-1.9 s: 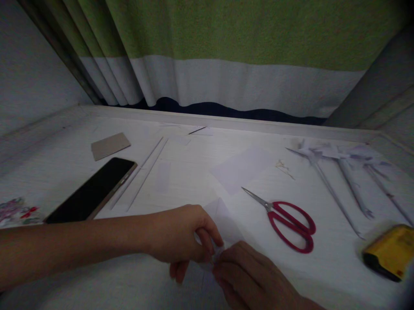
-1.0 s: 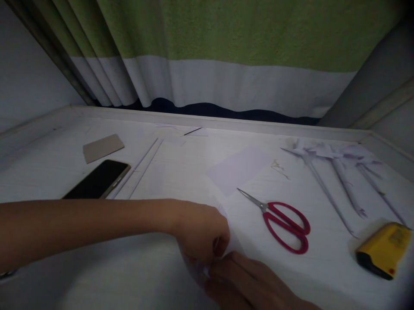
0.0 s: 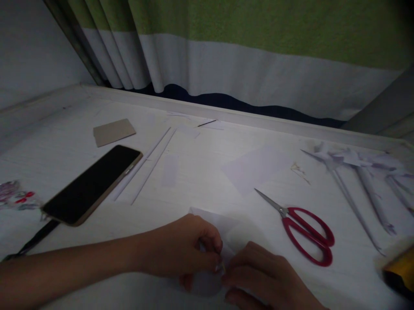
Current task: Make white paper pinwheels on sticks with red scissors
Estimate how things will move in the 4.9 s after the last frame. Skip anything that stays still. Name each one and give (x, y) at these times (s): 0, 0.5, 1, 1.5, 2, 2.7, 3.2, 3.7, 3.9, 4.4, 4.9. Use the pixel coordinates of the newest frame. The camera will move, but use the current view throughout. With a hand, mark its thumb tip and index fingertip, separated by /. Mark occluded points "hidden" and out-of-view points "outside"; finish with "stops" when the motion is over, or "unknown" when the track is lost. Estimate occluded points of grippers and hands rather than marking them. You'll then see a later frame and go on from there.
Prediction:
white paper pinwheel head: (223, 263) (215, 259) (215, 258) (215, 258) (214, 258) (220, 259) (216, 268) (216, 269) (217, 269) (224, 264) (227, 262)
left hand: (218, 264)/(220, 273) (206, 262)/(211, 270) (207, 260)/(210, 275) (208, 260)/(209, 272) (203, 257)/(206, 271) (218, 280)/(218, 283) outside/(211, 295) (207, 289)/(210, 292) (204, 281)/(209, 289) (203, 289)/(214, 294) (207, 283)/(217, 270)
right hand: (230, 294)/(222, 288) (218, 288)/(210, 280) (220, 286)/(211, 275) (220, 286)/(212, 276) (217, 279)/(211, 273) (215, 288)/(229, 265) (216, 303)/(212, 258) (218, 293)/(216, 268) (220, 292)/(215, 268) (237, 229)/(234, 214) (232, 223)/(231, 213)

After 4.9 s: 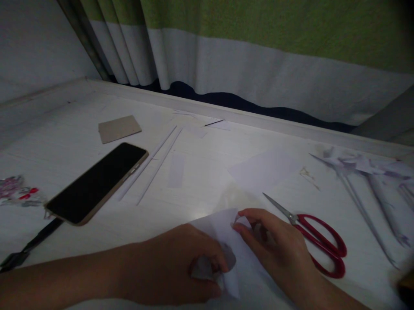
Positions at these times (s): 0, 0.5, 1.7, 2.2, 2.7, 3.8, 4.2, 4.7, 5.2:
white paper pinwheel head: (237, 270) (230, 267) (226, 255) (232, 253) (233, 261) (239, 272) (239, 261) (239, 257) (238, 267)
left hand: (217, 292)/(226, 278) (223, 286)/(223, 266) (238, 226)/(232, 205) (247, 223)/(247, 220) (225, 239)/(230, 239) (215, 263)/(220, 273) (217, 264)/(226, 276) (218, 260)/(224, 276) (225, 259)/(226, 275)
right hand: (241, 229)/(240, 218) (241, 255)/(225, 245) (232, 291)/(233, 284) (233, 298)/(229, 283) (239, 309)/(229, 294) (268, 273)/(268, 267) (250, 248)/(254, 262) (245, 246)/(244, 237) (242, 258)/(245, 253)

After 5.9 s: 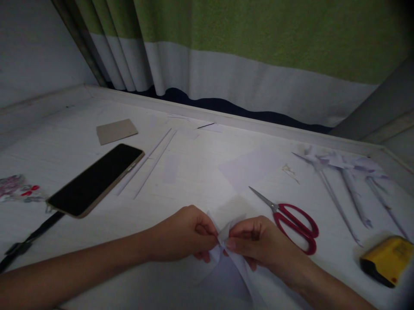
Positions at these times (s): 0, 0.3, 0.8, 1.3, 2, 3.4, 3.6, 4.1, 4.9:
white paper pinwheel head: (223, 252) (223, 252) (223, 255) (222, 255) (221, 252) (224, 235) stops
left hand: (218, 245)/(220, 255) (218, 244)/(221, 254) (215, 246)/(221, 254) (214, 245)/(220, 253) (214, 244)/(219, 246) (222, 231)/(220, 225) (223, 228)/(221, 224) (219, 224)/(216, 221) (218, 229)/(220, 227)
right hand: (223, 247)/(232, 256) (222, 245)/(232, 252) (217, 247)/(226, 255) (216, 248)/(224, 256) (216, 244)/(224, 255) (222, 229)/(233, 229) (224, 227)/(232, 230) (224, 227)/(232, 231) (222, 226)/(226, 229)

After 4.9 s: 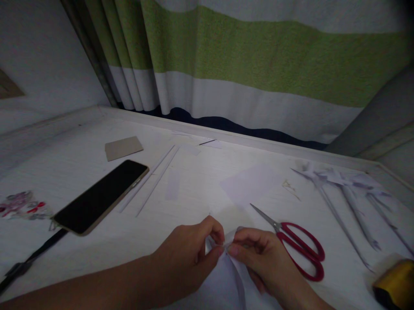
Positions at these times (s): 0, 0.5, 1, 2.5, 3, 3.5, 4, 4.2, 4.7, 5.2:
white paper pinwheel head: (226, 260) (228, 260) (234, 239) (232, 233) (229, 234) (228, 239) (227, 240) (227, 242) (225, 246) (224, 247)
left hand: (221, 250)/(223, 249) (223, 250)/(224, 247) (202, 246)/(208, 255) (214, 247)/(226, 247) (204, 244)/(209, 248) (217, 250)/(223, 253) (220, 245)/(226, 246) (221, 244)/(226, 246) (223, 239)/(224, 248) (221, 244)/(221, 249)
right hand: (225, 247)/(229, 251) (228, 245)/(233, 249) (241, 223)/(248, 236) (241, 222)/(244, 237) (240, 220)/(240, 237) (235, 226)/(240, 242) (234, 225)/(242, 246) (234, 226)/(241, 247) (230, 230)/(237, 248) (227, 232)/(234, 247)

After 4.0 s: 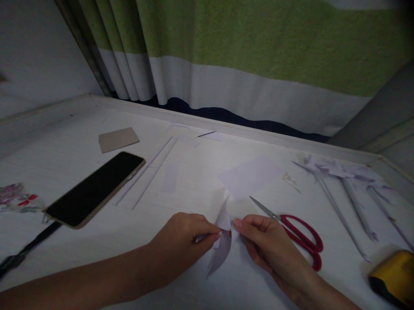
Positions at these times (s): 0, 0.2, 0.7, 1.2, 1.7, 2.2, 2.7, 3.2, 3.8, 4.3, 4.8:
white paper pinwheel head: (226, 232) (225, 234) (224, 238) (222, 239) (220, 239) (219, 240) (220, 240) (220, 240) (220, 240) (219, 243) (217, 243)
left hand: (218, 237)/(224, 238) (219, 236)/(225, 238) (221, 232)/(222, 240) (219, 236)/(219, 241) (218, 232)/(217, 237) (217, 235)/(215, 240) (218, 234)/(216, 239) (217, 233)/(217, 238) (218, 233)/(216, 238) (214, 236)/(215, 242) (212, 237)/(214, 245)
right hand: (233, 217)/(241, 238) (232, 219)/(240, 239) (229, 223)/(235, 240) (226, 225)/(232, 240) (221, 226)/(228, 238) (217, 229)/(226, 240) (219, 227)/(227, 240) (221, 227)/(229, 239) (219, 229)/(227, 240) (214, 231)/(223, 242) (214, 234)/(220, 244)

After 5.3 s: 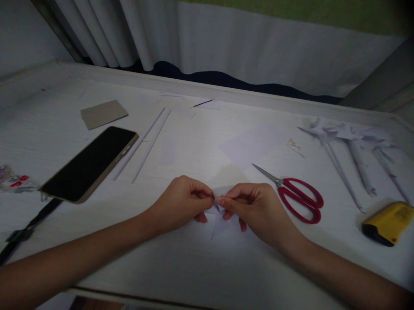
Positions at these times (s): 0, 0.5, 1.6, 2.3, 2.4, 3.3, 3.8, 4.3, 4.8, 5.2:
white paper pinwheel head: (219, 209) (220, 196) (226, 189) (228, 194) (226, 194) (227, 196) (225, 191) (225, 184) stops
left hand: (212, 202)/(215, 207) (219, 193)/(221, 199) (222, 197)/(224, 197) (211, 195)/(219, 170) (213, 201)/(219, 172) (210, 206)/(220, 196) (218, 197)/(222, 195) (216, 188)/(218, 190) (216, 193)/(218, 194) (218, 193)/(223, 194)
right hand: (215, 200)/(219, 207) (222, 192)/(225, 197) (225, 196)/(231, 195) (231, 184)/(234, 192) (230, 186)/(233, 192) (227, 186)/(231, 197) (230, 185)/(233, 191) (228, 189)/(232, 193) (230, 193)/(235, 195) (227, 195)/(235, 199)

